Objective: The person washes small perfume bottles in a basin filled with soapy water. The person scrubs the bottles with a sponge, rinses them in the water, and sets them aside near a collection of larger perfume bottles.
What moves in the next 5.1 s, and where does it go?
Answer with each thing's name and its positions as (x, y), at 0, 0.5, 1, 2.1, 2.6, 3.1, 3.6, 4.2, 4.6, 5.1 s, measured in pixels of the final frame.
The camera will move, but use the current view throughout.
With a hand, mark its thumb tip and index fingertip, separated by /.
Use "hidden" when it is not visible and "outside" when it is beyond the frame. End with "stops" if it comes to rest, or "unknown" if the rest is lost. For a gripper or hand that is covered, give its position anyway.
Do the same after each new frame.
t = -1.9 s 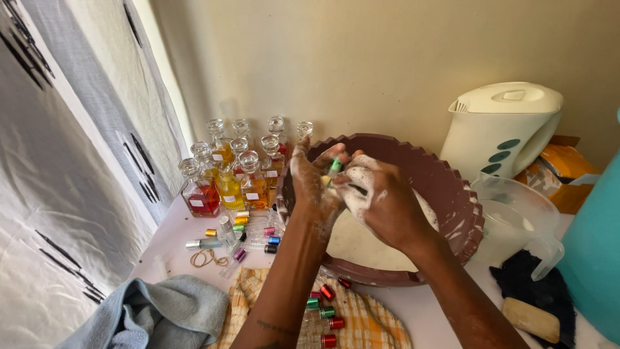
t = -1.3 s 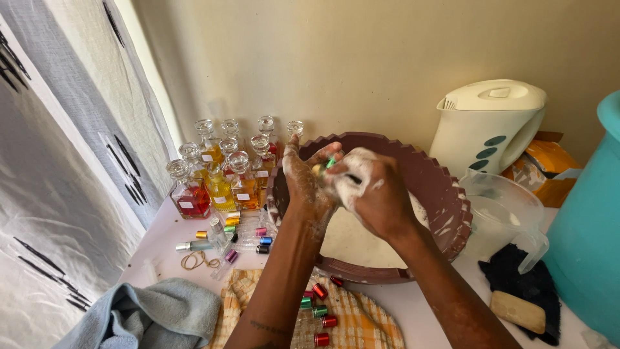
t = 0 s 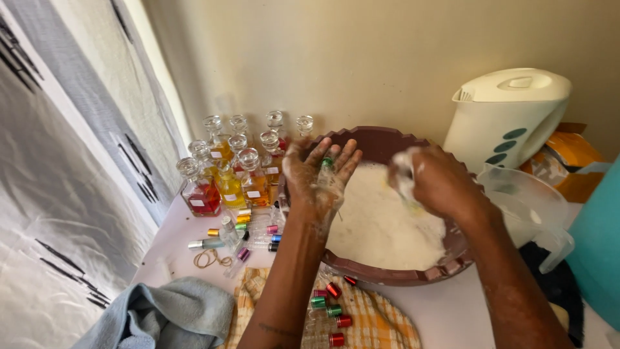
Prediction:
small glass bottle with green cap: (325, 174) (332, 171) (345, 164) (335, 157) (334, 161) (333, 160) hidden hidden hidden (355, 146)
yellow and green sponge: (407, 186) (379, 189) (369, 180) (435, 240) (433, 240) (405, 237) (365, 176) (374, 178) (371, 172) (359, 183)
left hand: (308, 142)/(328, 143) (333, 152)/(345, 135) (350, 134)/(374, 127) (333, 129)/(348, 133) (333, 132)/(358, 127) (330, 135)/(357, 130) (353, 129)/(374, 121) (359, 135)/(379, 121) (343, 124)/(379, 127) (351, 134)/(362, 127)
right hand: (410, 194)/(408, 184) (366, 189)/(362, 173) (361, 169)/(356, 165) (417, 225)/(407, 219) (412, 230)/(399, 223) (393, 230)/(381, 231) (359, 165)/(355, 158) (382, 164)/(378, 166) (362, 177)/(358, 163) (358, 180)/(353, 176)

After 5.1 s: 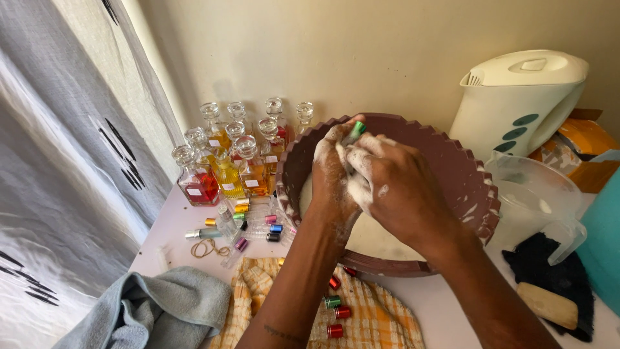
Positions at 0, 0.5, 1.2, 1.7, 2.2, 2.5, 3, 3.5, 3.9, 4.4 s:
small glass bottle with green cap: (352, 136) (328, 138) (327, 153) (339, 154) (331, 143) (337, 134) (333, 145) (338, 149) (343, 144) (345, 151)
yellow and green sponge: (355, 174) (425, 230) (372, 174) (356, 178) (356, 172) (369, 165) (361, 183) (360, 171) (365, 161) (358, 169)
left hand: (347, 123)/(359, 116) (328, 119)/(338, 120) (318, 128)/(330, 126) (302, 113)/(351, 117) (314, 128)/(353, 125) (325, 119)/(347, 117) (334, 119)/(339, 122) (338, 124)/(348, 123) (341, 126)/(350, 122) (343, 125)/(353, 123)
right hand: (353, 172)/(348, 167) (413, 223)/(407, 217) (369, 169)/(364, 158) (342, 172)/(346, 172) (351, 170)/(356, 173) (359, 153)/(362, 152) (346, 173)/(349, 169) (349, 161)/(344, 162) (355, 151)/(355, 153) (360, 161)/(353, 161)

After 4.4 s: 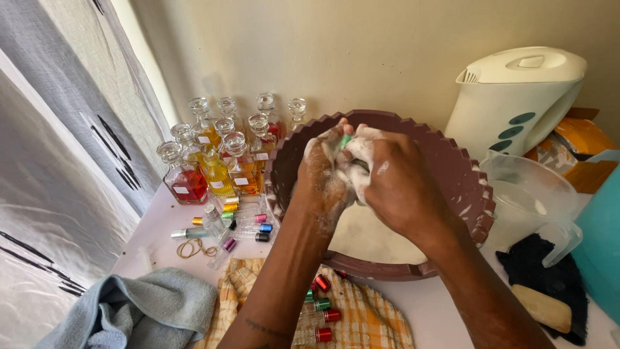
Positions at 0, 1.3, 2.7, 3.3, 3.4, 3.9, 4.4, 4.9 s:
small glass bottle with green cap: (342, 147) (332, 148) (338, 135) hidden hidden hidden (346, 128) (347, 128)
yellow and green sponge: (356, 167) (406, 176) (380, 140) (367, 155) (371, 143) (375, 144) (370, 156) (375, 150)
left hand: (340, 121)/(351, 119) (333, 120)/(336, 127) (336, 119)/(343, 116) (344, 125)/(359, 131) (344, 110)/(362, 140) (348, 122)/(358, 131) (311, 101)/(382, 138) (318, 110)/(349, 157)
right hand: (357, 158)/(350, 158) (400, 170)/(389, 176) (385, 128)/(377, 115) (363, 138)/(364, 133) (375, 128)/(371, 121) (374, 129)/(369, 123) (355, 146)/(349, 128) (361, 137)/(361, 136)

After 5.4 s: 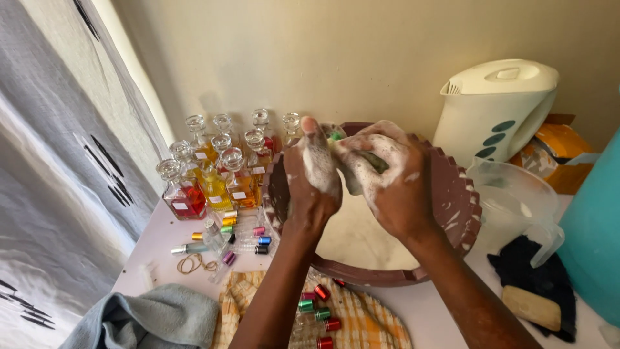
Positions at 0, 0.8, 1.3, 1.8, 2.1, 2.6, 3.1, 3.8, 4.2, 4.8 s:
small glass bottle with green cap: (335, 140) (330, 145) (333, 146) (329, 142) (319, 147) hidden hidden hidden hidden (352, 151)
yellow and green sponge: (361, 167) (385, 173) (373, 203) (363, 241) (361, 154) (343, 168) (346, 152) (347, 145) (357, 166) (399, 134)
left hand: (309, 134)/(341, 167) (319, 127)/(320, 140) (311, 119)/(318, 117) (298, 124)/(334, 146) (298, 115)/(340, 156) (315, 113)/(347, 148) (345, 148)/(340, 144) (338, 147)/(331, 162) (333, 169)/(327, 170) (336, 127)/(332, 163)
right hand: (344, 150)/(343, 148) (371, 173)/(372, 170) (375, 207)/(364, 202) (345, 222)/(336, 220) (359, 148)/(357, 137) (334, 158)/(331, 151) (339, 144)/(340, 139) (368, 148)/(364, 145) (383, 164)/(377, 153) (392, 107)/(405, 113)

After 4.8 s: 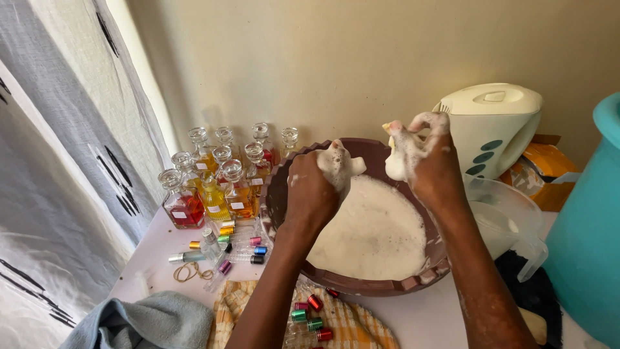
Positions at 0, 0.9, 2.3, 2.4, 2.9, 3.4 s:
yellow and green sponge: (398, 152) (361, 157) (378, 154) (373, 157) (350, 160) (343, 149)
left hand: (337, 144)/(333, 178) (348, 143)/(342, 168) (338, 141)/(346, 173) (340, 144)/(346, 179) (341, 159)/(340, 176) (341, 159)/(341, 173)
right hand: (392, 127)/(403, 132) (343, 182)/(345, 126) (364, 157)/(370, 147) (357, 165)/(362, 154) (350, 163)/(344, 145) (328, 134)/(314, 144)

